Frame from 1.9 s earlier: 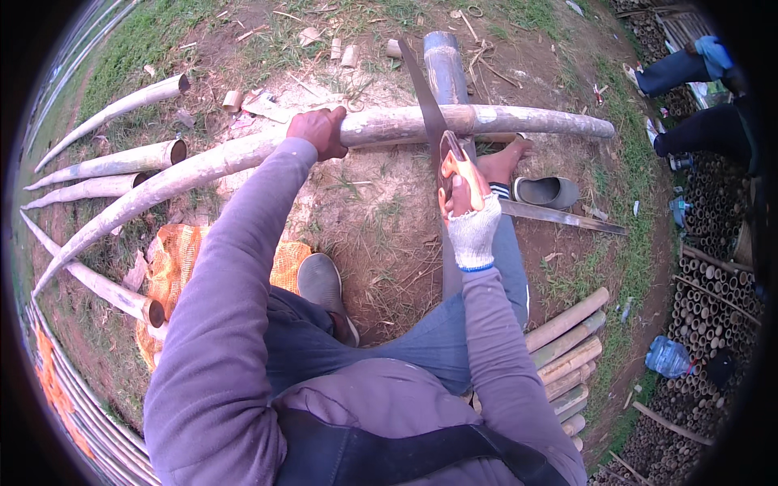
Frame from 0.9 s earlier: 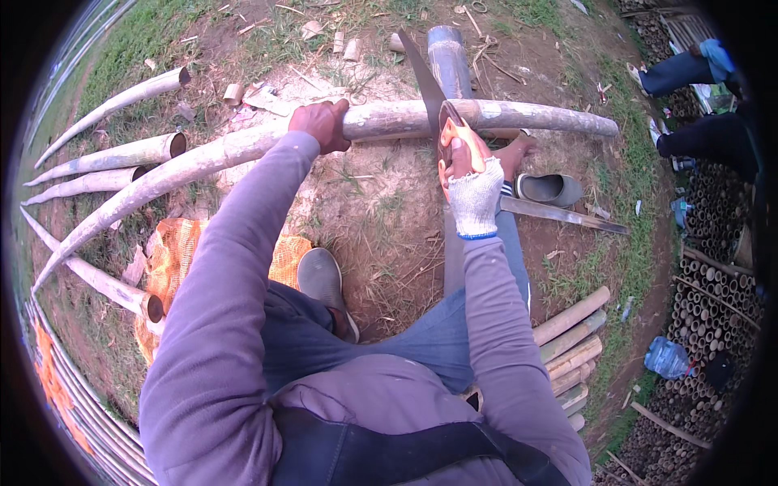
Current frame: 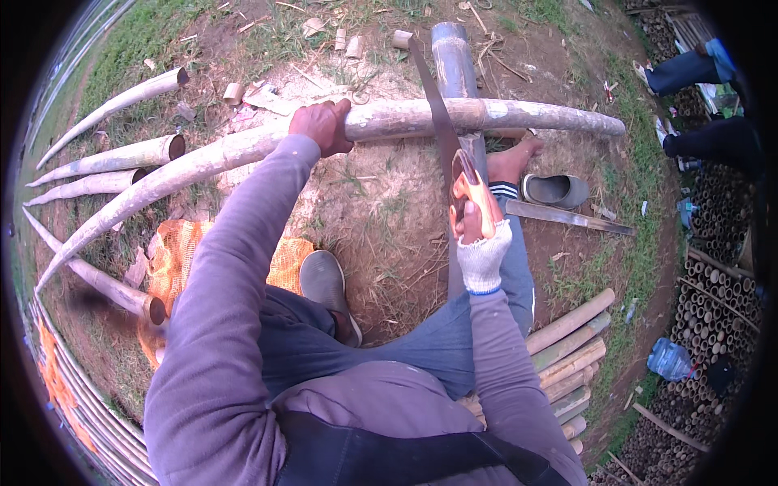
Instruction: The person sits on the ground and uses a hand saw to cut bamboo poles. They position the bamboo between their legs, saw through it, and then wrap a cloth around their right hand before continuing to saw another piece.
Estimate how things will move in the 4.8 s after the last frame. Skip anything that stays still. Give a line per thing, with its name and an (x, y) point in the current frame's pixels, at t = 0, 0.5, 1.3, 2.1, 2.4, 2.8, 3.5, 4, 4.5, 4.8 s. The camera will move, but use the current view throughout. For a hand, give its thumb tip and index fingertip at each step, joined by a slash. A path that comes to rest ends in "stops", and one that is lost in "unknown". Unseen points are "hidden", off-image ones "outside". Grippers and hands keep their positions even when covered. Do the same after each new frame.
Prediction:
hand saw with orange handle: (450, 146) (454, 181) (449, 132) (455, 178) (447, 128) (443, 115) (473, 213) (469, 217) (464, 205) (448, 106)
right hand: (472, 201)/(474, 187) (474, 234)/(473, 214) (470, 186)/(469, 173) (472, 231)/(472, 212) (463, 187)/(464, 175) (458, 159)/(466, 151) (493, 279)/(494, 281) (489, 282)/(489, 286) (487, 267)/(488, 270) (460, 144)/(468, 152)

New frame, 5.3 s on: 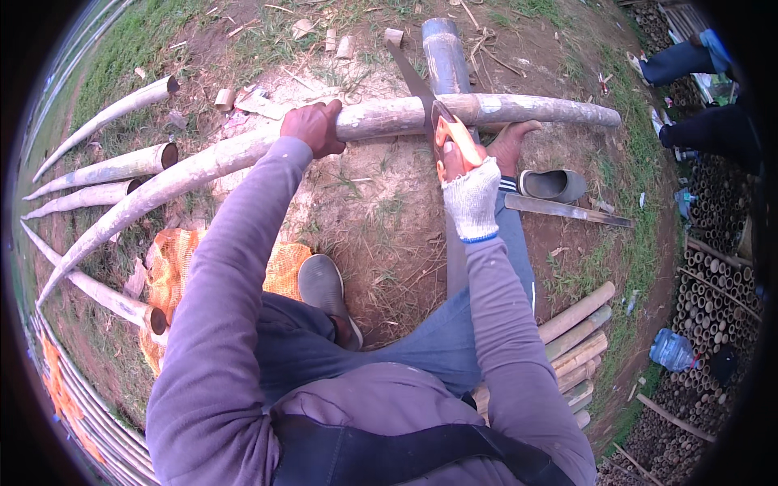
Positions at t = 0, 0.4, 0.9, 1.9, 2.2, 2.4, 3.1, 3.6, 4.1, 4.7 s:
hand saw with orange handle: (433, 109) (449, 200) (431, 127) (430, 107) (466, 198) (430, 107) (460, 206) (435, 178) (427, 150) (436, 192)
long bamboo pole: (250, 147) (245, 155) (252, 146) (246, 147) (258, 144) (247, 148) (252, 147) (231, 157) stops
right hand: (450, 156)/(458, 163) (468, 256)/(472, 259) (450, 171)/(452, 179) (450, 144)/(453, 155) (481, 243)/(481, 249) (445, 141)/(452, 151) (470, 255)/(471, 257) (467, 233)/(469, 237) (450, 203)/(453, 209) (465, 250)/(465, 255)

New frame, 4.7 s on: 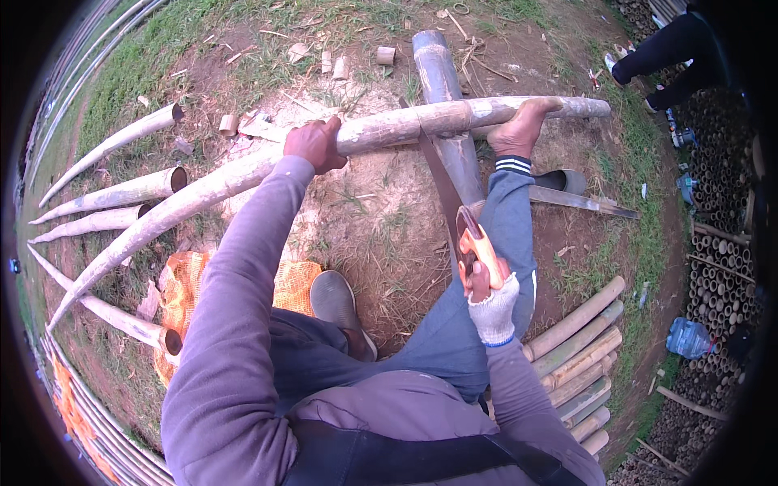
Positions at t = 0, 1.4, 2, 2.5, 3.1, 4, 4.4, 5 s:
hand saw with orange handle: (452, 204) (464, 197) (479, 209) (443, 157) (438, 161) (437, 124) stops
long bamboo pole: (255, 168) (284, 155) (294, 161) (279, 160) (277, 162) (284, 157) (284, 153) (272, 156)
left hand: (353, 156)/(343, 129) (374, 152)/(370, 122) (393, 162)/(384, 132) (377, 157)/(370, 121) (370, 154)/(360, 129) (378, 154)/(369, 125) stops
right hand: (481, 260)/(481, 266) (487, 253)/(490, 257) (503, 265)/(505, 270) (462, 210)/(469, 215) (463, 203)/(467, 211) (447, 166)/(456, 173) (452, 171)/(459, 180) (453, 175)/(460, 183)

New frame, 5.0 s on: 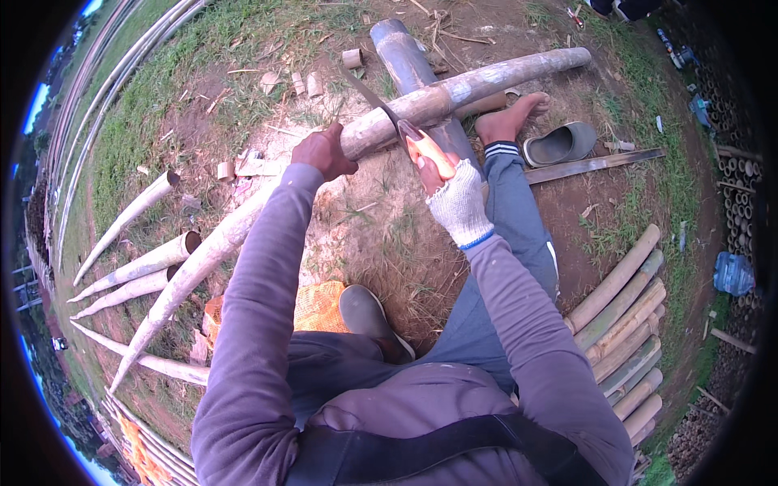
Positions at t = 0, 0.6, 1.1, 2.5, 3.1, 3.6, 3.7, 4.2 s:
hand saw with orange handle: (401, 126) (435, 190) (417, 222) stops
long bamboo pole: (258, 207) (251, 214) (218, 214) (359, 136) (359, 136) (359, 136) (359, 136) (210, 236)
short mottled bamboo section: hidden hidden (485, 80) (659, 419) (573, 477) (599, 465) (616, 456) (639, 443)
left hand: (352, 169)/(336, 138) (351, 170)/(333, 138) (337, 147)/(319, 107) (389, 218)/(417, 189) (412, 212)/(432, 189) (398, 207)/(409, 175) (383, 190)/(390, 157) (286, 189)/(263, 160)
right hand: (425, 172)/(437, 176) (450, 232)/(460, 231) (425, 290)/(439, 271) (660, 410)/(660, 409) outside (576, 478)/(582, 485) (596, 466)/(605, 472) (577, 303)/(603, 273)

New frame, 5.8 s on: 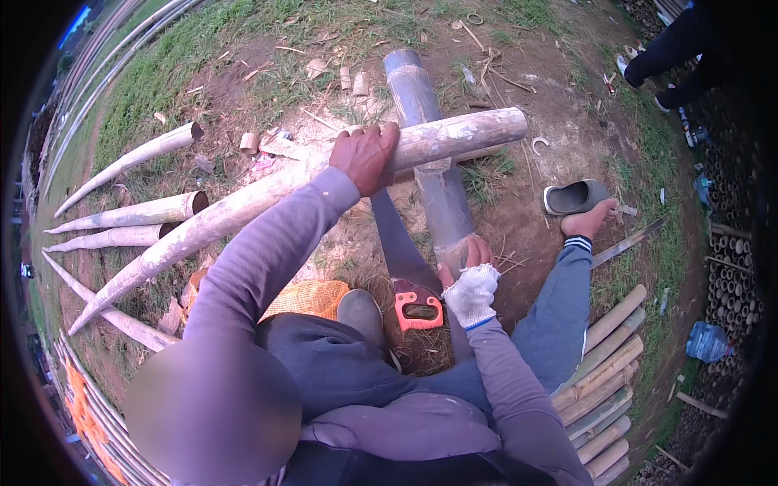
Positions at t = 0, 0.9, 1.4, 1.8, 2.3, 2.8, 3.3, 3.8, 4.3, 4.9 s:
long bamboo pole: (292, 182) (246, 219) (290, 172) (343, 159) (437, 143) (384, 152) (384, 152) (386, 147) (389, 149) (288, 182)
thin flat bamboo strip: (627, 243) (627, 243) (627, 243) (627, 243) (651, 255) (558, 152) (562, 122) (552, 137) (549, 135) (521, 121)
thick notched gray bamboo log: (445, 200) (459, 215) stops
left hand: (392, 175)/(391, 133) (243, 241)/(235, 210) (395, 171)/(383, 135) (397, 161)/(395, 127) (459, 185)/(465, 152) (475, 231)/(476, 226) (470, 171)/(456, 142) (471, 172)/(460, 145) (472, 166)/(459, 141) (450, 138)/(442, 119)
right hand: (438, 268)/(466, 237) (587, 269)/(591, 263) (595, 199)/(599, 202) (617, 205)/(613, 218) (615, 282)/(614, 272) (457, 281)/(459, 269) (452, 290)/(460, 281) (454, 288)/(460, 283) (451, 291)/(458, 285) (408, 325)/(408, 313)

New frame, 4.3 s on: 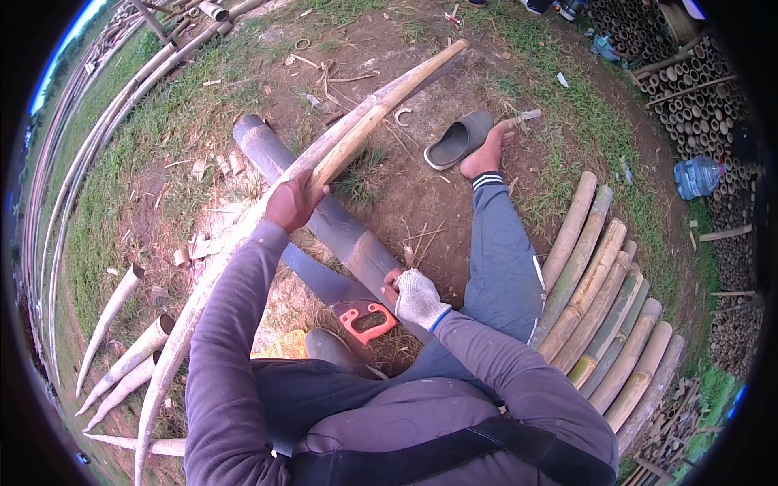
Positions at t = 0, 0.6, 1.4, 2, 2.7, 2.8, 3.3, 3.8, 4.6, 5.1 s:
hand saw with orange handle: (338, 292) (334, 291) (313, 297) (312, 286) (309, 280) (326, 292) (309, 279) (264, 274) (331, 244) (305, 236)
long bamboo pole: (258, 216) (208, 284) (268, 224) (274, 216) (271, 217) (271, 220) (272, 218) (244, 242) (205, 295) (201, 303)
thin flat bamboo strip: (379, 112) (352, 118) (321, 145) (316, 152) (317, 147) (318, 149) (320, 143) (446, 120) (416, 159) (416, 159)
left hand: (327, 186)/(309, 172) (304, 173)/(292, 162) (299, 179)/(285, 167) (298, 178)/(282, 163) (296, 179)/(285, 167) (297, 180)/(286, 168) (295, 178)/(285, 165) (395, 170)/(382, 153) (216, 315)/(195, 295) (222, 301)/(204, 282)
right hand: (383, 294)/(387, 286) (374, 341)/(369, 331) (342, 347)/(340, 321) (328, 331)/(329, 308) (334, 329)/(343, 311) (345, 337)/(354, 319) (337, 324)/(348, 313) (352, 350)/(364, 339) (372, 308)/(380, 290) (335, 284)/(347, 268)

